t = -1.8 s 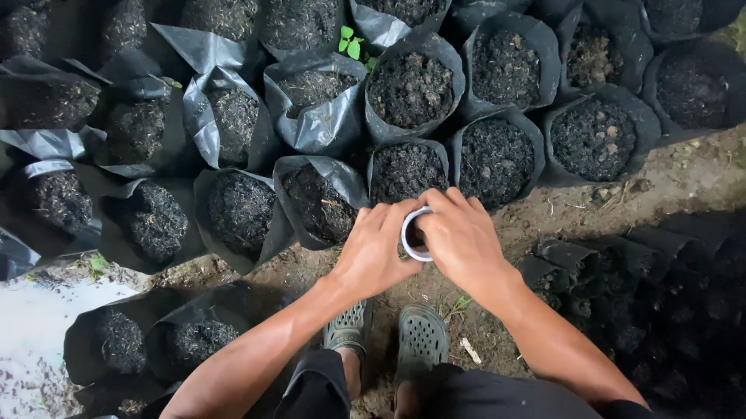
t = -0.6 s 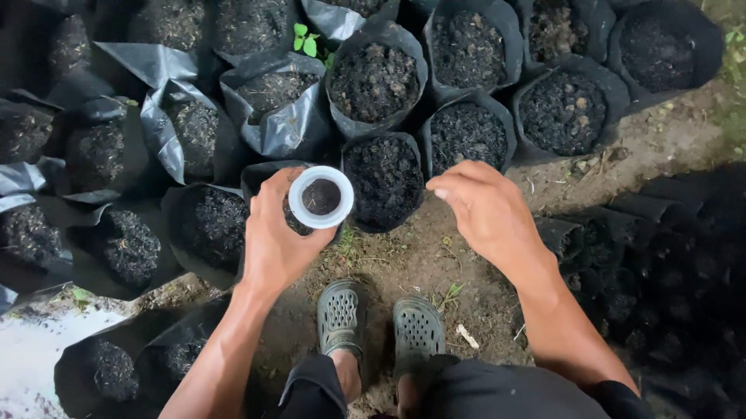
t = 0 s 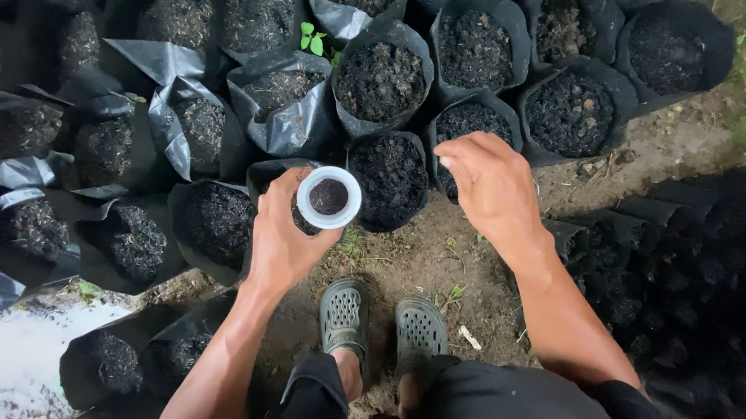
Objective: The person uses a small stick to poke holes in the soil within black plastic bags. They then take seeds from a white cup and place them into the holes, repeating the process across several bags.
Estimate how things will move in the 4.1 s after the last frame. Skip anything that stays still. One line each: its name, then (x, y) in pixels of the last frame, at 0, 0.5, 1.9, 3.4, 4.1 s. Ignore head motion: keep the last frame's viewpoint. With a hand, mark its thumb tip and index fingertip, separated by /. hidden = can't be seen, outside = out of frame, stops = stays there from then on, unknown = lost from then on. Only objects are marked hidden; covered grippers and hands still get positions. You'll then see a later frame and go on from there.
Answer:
white plastic seed cup: (329, 198) (337, 198) (321, 203) (305, 178) (342, 175)
thin wooden stick: hidden hidden hidden (397, 186) (417, 154)
left hand: (338, 219)/(304, 168) (345, 219)/(313, 169) (320, 245)/(301, 157) (308, 211)/(293, 122) (340, 202)/(346, 126)
right hand: (448, 152)/(436, 151) (440, 200)/(429, 197) (325, 189)/(324, 189) (391, 182)/(381, 181) (434, 165)/(423, 155)

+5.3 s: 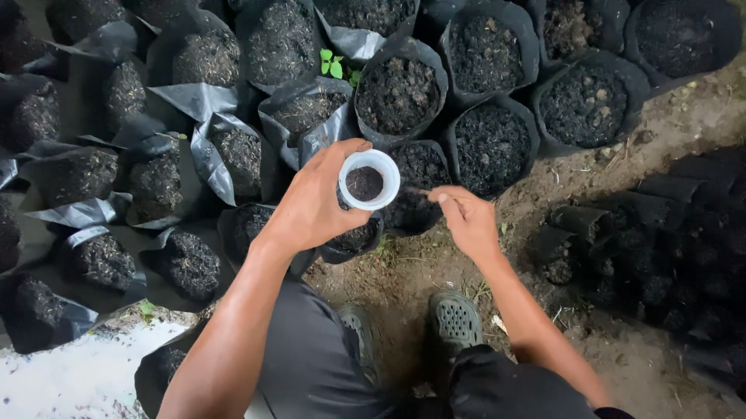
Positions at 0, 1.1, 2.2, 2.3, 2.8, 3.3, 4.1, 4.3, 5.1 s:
white plastic seed cup: (368, 180) (371, 184) (364, 186) (365, 186) (359, 189) (357, 191) (353, 191) (353, 191) (389, 187)
thin wooden stick: (427, 193) (462, 193) (447, 179) (437, 186) (445, 178) (443, 177) (415, 194) (427, 192) (454, 201)
left hand: (369, 203)/(370, 134) (372, 207)/(374, 137) (365, 208)/(365, 140) (366, 209)/(367, 141) (360, 214)/(360, 148) (357, 216)/(357, 146) (353, 216)/(353, 149) (355, 217)/(355, 149) (383, 211)/(390, 151)
right hand: (446, 195)/(430, 191) (472, 194)/(461, 191) (461, 190)/(450, 182) (449, 198)/(441, 190) (457, 192)/(448, 185) (458, 190)/(448, 185) (425, 204)/(418, 197) (440, 199)/(435, 197) (475, 203)/(465, 205)

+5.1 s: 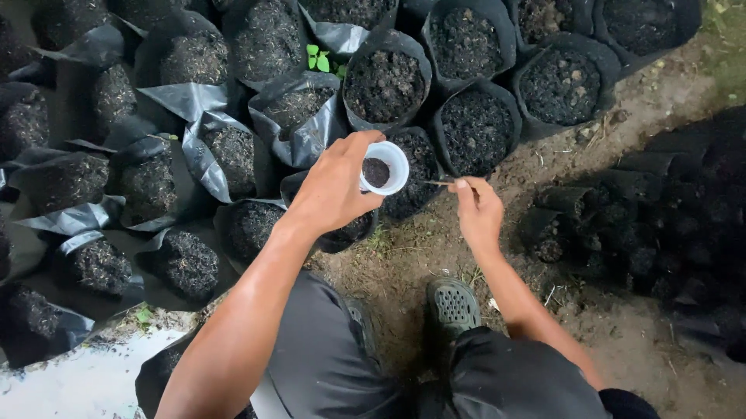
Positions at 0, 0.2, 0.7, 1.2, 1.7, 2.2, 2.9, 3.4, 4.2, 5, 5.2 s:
white plastic seed cup: (382, 169) (386, 171) (388, 180) (380, 182) (385, 191) (344, 239) (283, 111) (289, 94) (274, 95) stops
thin wooden stick: (445, 184) (468, 193) (441, 193) (478, 216) (486, 197) (431, 222) (317, 126) (321, 109) hidden (335, 199) (363, 220)
left hand: (377, 192)/(381, 133) (380, 193)/(385, 133) (381, 201)/(390, 142) (371, 203)/(382, 143) (375, 218)/(388, 150) (334, 266)/(346, 198) (288, 130)/(268, 81) (299, 115)/(270, 63) (290, 197)/(290, 179) (330, 234)/(323, 219) (322, 259)/(329, 249)
right hand: (465, 184)/(456, 187) (484, 193)/(477, 194) (455, 199)/(446, 195) (481, 220)/(475, 214) (494, 197)/(488, 195) (417, 215)/(407, 217) (311, 120)/(308, 121) (311, 97)/(309, 94) (332, 192)/(336, 188) (347, 210)/(350, 214) (369, 218)/(376, 227)

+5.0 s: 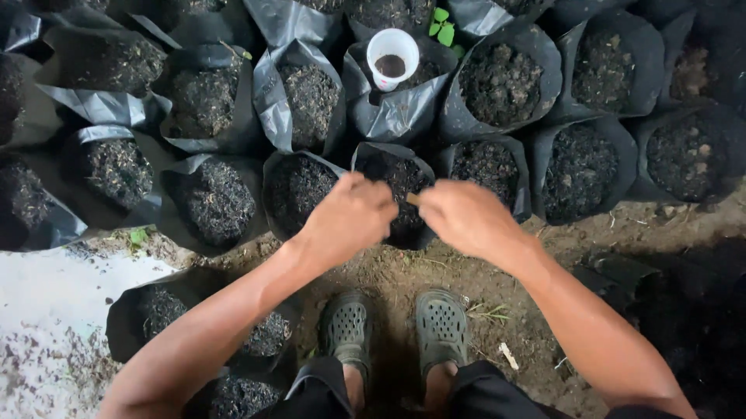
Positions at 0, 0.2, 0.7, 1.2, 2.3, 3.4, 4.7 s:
thin wooden stick: (415, 199) (430, 230) (412, 179) (413, 176) (439, 185) (446, 201) (424, 216)
left hand: (385, 231)/(386, 213) (365, 254)/(376, 245) (382, 204)/(393, 182) (373, 190)/(382, 161) (394, 256)/(405, 222) (414, 248)/(422, 238) (403, 251)/(409, 245)
right hand: (426, 216)/(423, 219) (440, 231)/(439, 242) (415, 192)/(408, 197) (411, 187)/(406, 193) (464, 177)/(456, 175) (456, 199)/(450, 200) (434, 214)/(426, 212)

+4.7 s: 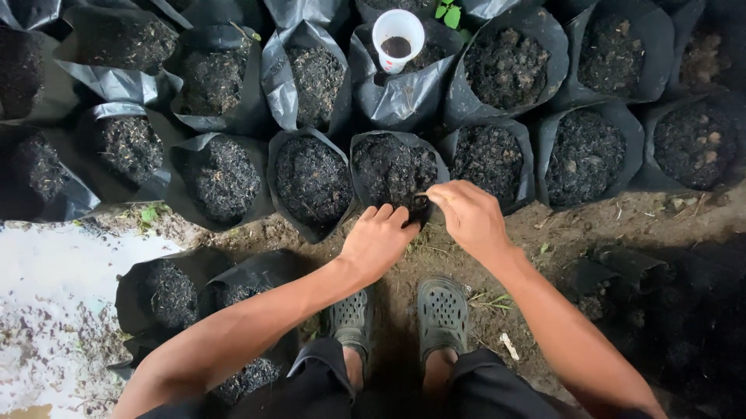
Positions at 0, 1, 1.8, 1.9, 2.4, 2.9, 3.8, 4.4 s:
thin wooden stick: (424, 194) (411, 172) (396, 161) (392, 158) (392, 155) (388, 153) (385, 146) (396, 154)
left hand: (404, 233)/(410, 227) (399, 234)/(394, 218) (344, 188)/(351, 186) (344, 187)/(353, 185) (349, 190)/(354, 185) (353, 189)/(354, 184) (353, 187)/(356, 182) (361, 166)/(361, 163)
right hand: (435, 192)/(427, 190) (429, 174)/(419, 173) (410, 151)/(401, 156) (400, 153)/(394, 156) (402, 150)/(393, 153) (401, 149)/(392, 152) (393, 141)/(390, 145) (408, 145)/(400, 152)

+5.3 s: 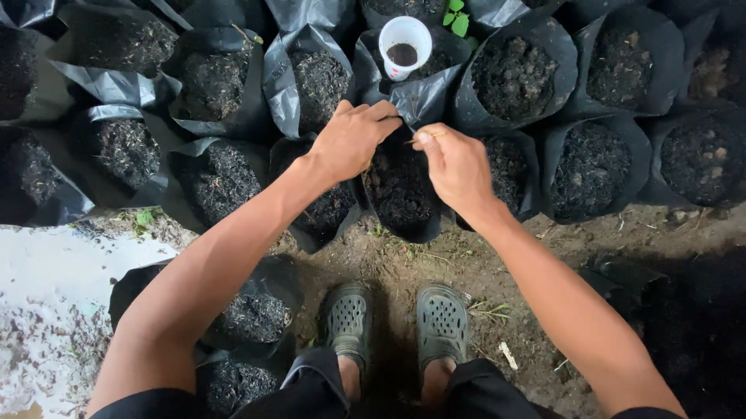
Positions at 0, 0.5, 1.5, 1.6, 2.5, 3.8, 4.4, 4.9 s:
thin wooden stick: (415, 141) (414, 142) (402, 161) (395, 167) (407, 166) (422, 161) (453, 179) (446, 168)
left hand: (379, 132)/(394, 125) (377, 130)/(395, 123) (375, 129)/(400, 121) (375, 129)/(400, 119) (372, 131)/(397, 123) (419, 137)/(430, 147) (426, 158)/(435, 162) (454, 162)/(431, 171)
right hand: (422, 131)/(416, 138) (418, 135)/(410, 144) (409, 152)/(403, 161) (404, 156)/(398, 164) (422, 159)/(414, 164) (437, 157)/(428, 160) (461, 176)/(455, 177) (451, 170)/(441, 173)

